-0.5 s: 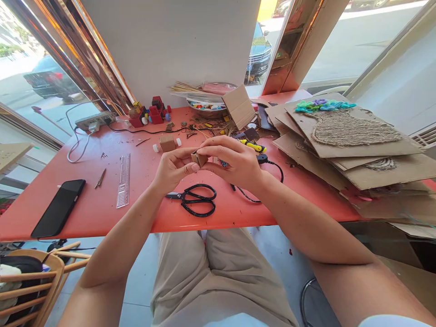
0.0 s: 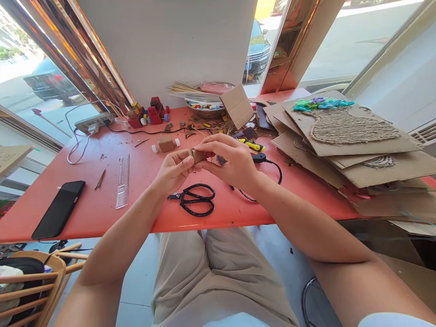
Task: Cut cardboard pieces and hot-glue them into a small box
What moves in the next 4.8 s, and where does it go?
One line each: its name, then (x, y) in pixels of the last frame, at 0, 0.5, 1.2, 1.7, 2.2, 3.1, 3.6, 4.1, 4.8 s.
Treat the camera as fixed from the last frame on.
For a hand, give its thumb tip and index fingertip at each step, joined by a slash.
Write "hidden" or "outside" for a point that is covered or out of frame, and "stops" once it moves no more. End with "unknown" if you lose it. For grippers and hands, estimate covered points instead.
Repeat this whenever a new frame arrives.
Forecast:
small flat cardboard piece: (193, 155) (186, 152) (163, 138) (163, 136) (161, 137) (169, 137) (170, 138) (169, 138) (165, 137)
small folded cardboard box: (199, 155) (193, 152) (172, 139) (171, 137) (168, 136) (177, 137) stops
black hot glue gun: (258, 157) (258, 157) (238, 157) (237, 154) (248, 116) (204, 148) stops
left hand: (197, 156)/(199, 159) (193, 143)/(192, 150) (166, 126)/(177, 126) (161, 128)/(169, 120) (155, 129)/(167, 122) (165, 133)/(172, 124) (167, 134)/(174, 124) (166, 132)/(175, 125) (161, 131)/(172, 123)
right hand: (193, 162)/(189, 153) (195, 157)/(188, 143) (243, 157)/(238, 150) (248, 159)/(240, 155) (227, 130)/(235, 133) (190, 157)/(206, 163) (191, 158)/(208, 166) (191, 157)/(207, 167) (190, 156)/(212, 165)

